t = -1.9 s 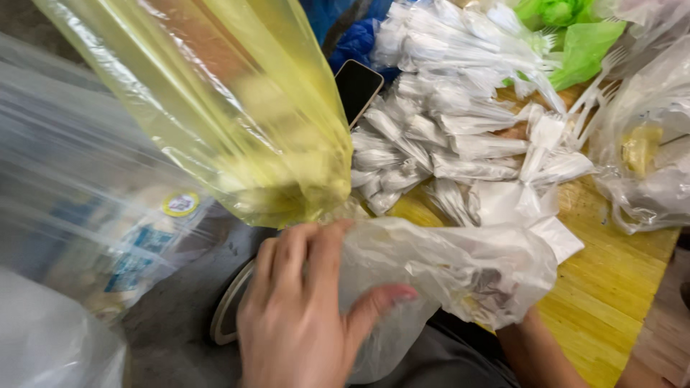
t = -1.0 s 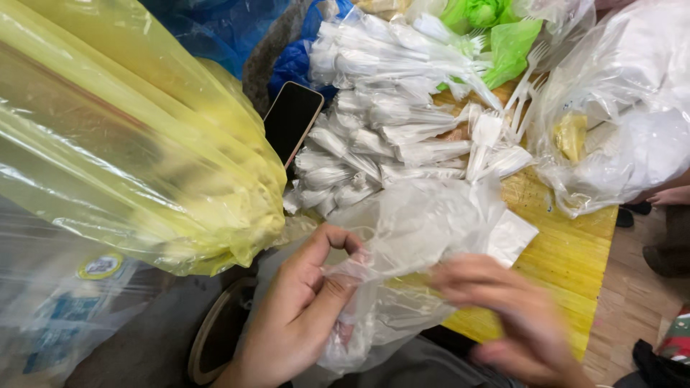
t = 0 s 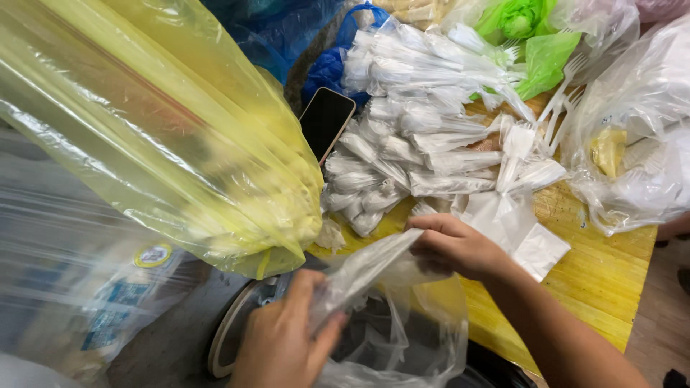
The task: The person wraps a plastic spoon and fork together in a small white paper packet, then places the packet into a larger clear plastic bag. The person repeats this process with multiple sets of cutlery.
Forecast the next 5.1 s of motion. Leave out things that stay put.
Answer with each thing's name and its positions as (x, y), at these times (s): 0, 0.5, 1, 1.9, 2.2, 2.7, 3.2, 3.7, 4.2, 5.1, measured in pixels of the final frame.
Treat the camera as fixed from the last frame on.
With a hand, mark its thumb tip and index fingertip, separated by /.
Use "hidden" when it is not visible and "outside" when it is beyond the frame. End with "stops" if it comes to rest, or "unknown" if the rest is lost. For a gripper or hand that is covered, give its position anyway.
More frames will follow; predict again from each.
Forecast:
clear plastic bag: (394, 313) (389, 296) (369, 294) (396, 294) (390, 291) (384, 304) (379, 306) (383, 284) (361, 317) (361, 309)
bunch of wrapped white cutlery: (447, 160) (447, 160) (447, 160) (439, 154) (447, 152) (452, 226) (532, 208) (346, 364) (348, 313) hidden
left hand: (336, 323)/(319, 290) (318, 260)/(330, 269) (289, 256)/(301, 266) (324, 279)/(338, 288) (315, 268)/(331, 280) (307, 258)/(328, 261) (311, 253)/(332, 256) (304, 268)/(324, 279) (304, 295)/(323, 297) (301, 310)/(324, 286)
right hand: (414, 236)/(414, 246) (411, 228)/(409, 204) (385, 341)/(370, 264) (447, 186)/(439, 134) (446, 171)/(440, 149) (466, 227)/(457, 213) (535, 231)/(526, 193) (345, 365)/(337, 353) (339, 326)/(330, 303) (319, 315)/(315, 308)

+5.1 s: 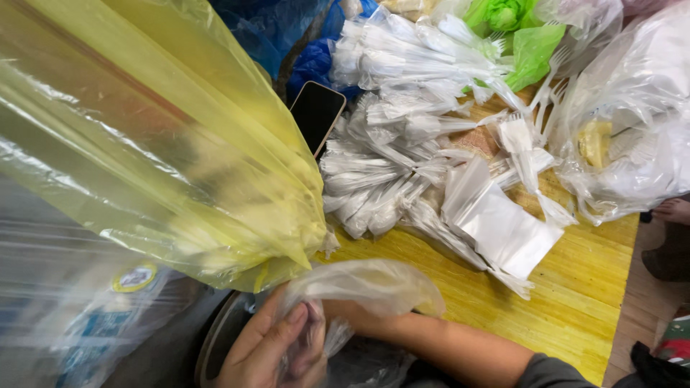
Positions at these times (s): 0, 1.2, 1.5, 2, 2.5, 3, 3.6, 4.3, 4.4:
clear plastic bag: (361, 313) (362, 308) (360, 303) (363, 305) (362, 308) (357, 333) (366, 308) stops
bunch of wrapped white cutlery: (372, 189) (369, 194) (364, 196) (367, 205) (441, 116) (417, 263) (347, 328) stops
bunch of wrapped white cutlery: (404, 127) (404, 127) (404, 127) (404, 127) (404, 127) (404, 127) (404, 127) (378, 146) (383, 149)
left hand: (298, 318)/(321, 291) (289, 284)/(308, 287) (293, 284)/(311, 285) (297, 283)/(318, 288) (294, 279)/(314, 287) (295, 270)/(307, 279) (287, 286)/(305, 274) (299, 284)/(313, 284) (298, 285)/(311, 288)
right hand: (311, 318)/(306, 311) (388, 208)/(383, 187) (373, 233)/(329, 173) (364, 228)/(331, 193) (415, 159)/(415, 95) (373, 297)/(365, 237) (432, 198)/(401, 179) (390, 176)/(394, 138) (395, 163)/(392, 130)

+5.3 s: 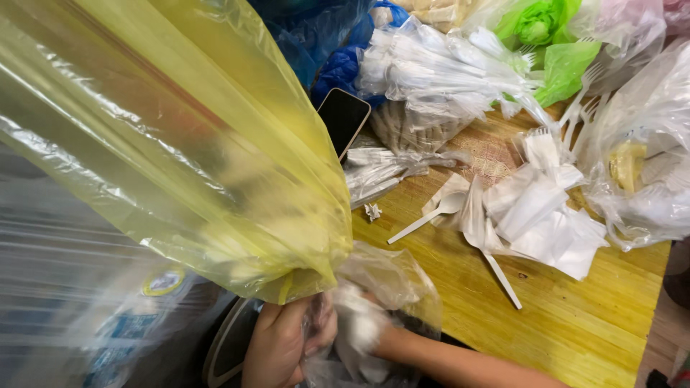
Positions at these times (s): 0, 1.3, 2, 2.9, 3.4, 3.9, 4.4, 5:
clear plastic bag: (379, 315) (373, 319) (371, 317) (367, 311) (367, 300) (364, 298) (363, 302) (366, 345)
bunch of wrapped white cutlery: (386, 170) (393, 174) (435, 128) (356, 318) hidden hidden hidden hidden
large bunch of wrapped white cutlery: (437, 70) (437, 70) (437, 70) (437, 70) (409, 66) (430, 55) (606, 10) (470, 218)
left hand: (311, 281)/(322, 292) (310, 293)/(322, 297) (307, 283)/(320, 292) (291, 305)/(293, 290) (298, 299)/(300, 291) (295, 295)/(299, 292) (298, 289)/(304, 292) (309, 271)/(317, 291)
right hand: (322, 335)/(318, 318) (392, 181)/(385, 160) (426, 156)/(431, 112) (401, 277)/(380, 244) (419, 117)/(419, 43) (437, 84)/(438, 52) (600, 7)/outside (450, 238)/(436, 208)

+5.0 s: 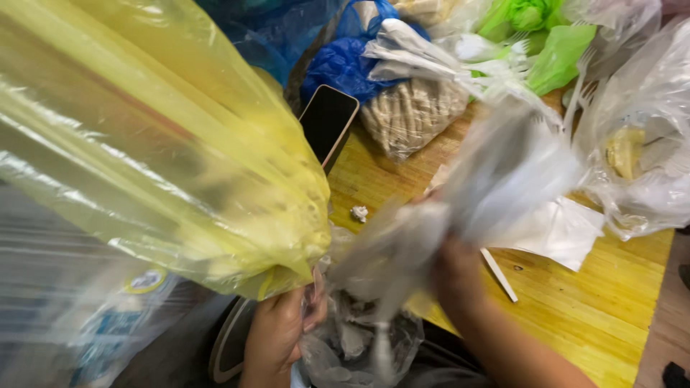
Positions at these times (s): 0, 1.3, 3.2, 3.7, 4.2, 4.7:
clear plastic bag: (361, 339) (351, 335) hidden (328, 297) (338, 299) (345, 300)
large bunch of wrapped white cutlery: (458, 210) (332, 335) hidden hidden hidden hidden
bunch of wrapped white cutlery: (501, 78) (501, 78) (514, 106) (525, 97) (537, 111) (509, 93)
left hand: (304, 267)/(312, 286) (281, 315)/(283, 312) unknown
right hand: (442, 232)/(428, 201) (316, 319)/(315, 279) (514, 138)/(532, 135) (533, 133)/(536, 106) (544, 138)/(542, 115) (520, 103)/(523, 70)

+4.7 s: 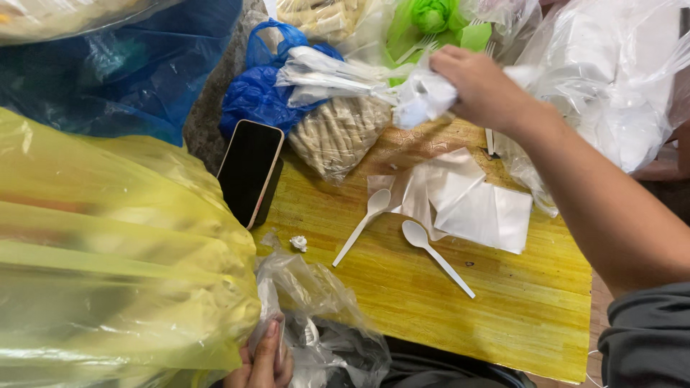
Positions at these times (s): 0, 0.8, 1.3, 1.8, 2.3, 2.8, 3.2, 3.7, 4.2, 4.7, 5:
clear plastic bag: (318, 329) (318, 327) (321, 317) (312, 344) outside hidden outside outside outside outside outside
bunch of wrapped white cutlery: (429, 95) (397, 51) (343, 51) (421, 13) (365, 288) (364, 242) (479, 96) (494, 58) (402, 217) (257, 336) outside
left hand: (273, 329)/(273, 312) (284, 327)/(274, 310) (286, 323)/(283, 315) (279, 330)/(280, 325) (258, 325)/(252, 304) (269, 345)/(252, 310) (267, 343)/(252, 306) (269, 339)/(254, 305) (265, 328)/(260, 301) outside outside
right hand: (442, 101)/(438, 70) (401, 94)/(399, 65) (367, 87)/(357, 53) (427, 55)/(419, 33) (374, 282)/(353, 281) (411, 229)/(381, 223) (471, 70)/(470, 71) (475, 65)/(479, 56) (417, 212)/(388, 205) (278, 364)/(279, 305) (309, 352)/(300, 309)

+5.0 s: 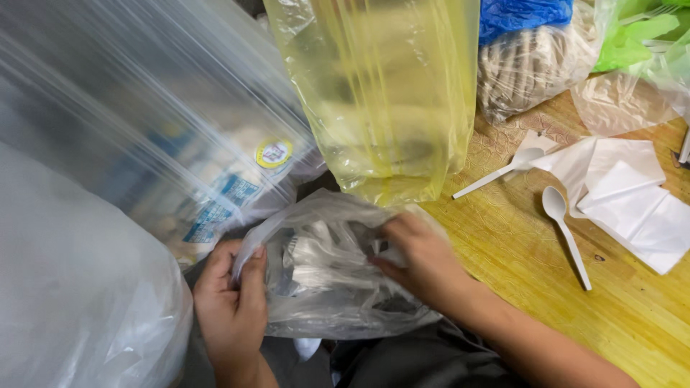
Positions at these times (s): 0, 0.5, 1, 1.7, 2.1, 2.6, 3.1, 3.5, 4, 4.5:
clear plastic bag: (340, 269) (381, 316) (413, 291) (382, 255) (386, 246) (554, 175) (554, 175) (554, 175) hidden hidden
stack of small white packets: (627, 203) (627, 203) (627, 203) (567, 114) (562, 130) (566, 118) (612, 135) (543, 164) (532, 138) (573, 151)
small translucent packet: hidden hidden hidden (488, 57) (488, 57) (404, 146) (472, 152) (539, 174) (528, 157) hidden
left hand: (259, 251)/(261, 252) (292, 274)/(286, 267) (337, 288)/(341, 268) (378, 282)/(370, 272) (370, 273)/(358, 268) (443, 170)/(399, 159) (498, 165)/(486, 164) (528, 169)/(529, 161) (512, 151)/(514, 142) (554, 167)/(555, 165)
right hand: (377, 269)/(385, 229) (446, 225)/(444, 234) (410, 265)/(408, 263) (533, 160)/(544, 122) (553, 187)/(548, 127) (560, 150)/(560, 132) (594, 162)/(595, 144) (526, 202)/(529, 181) (640, 126)/(657, 112) (617, 211)/(658, 179)

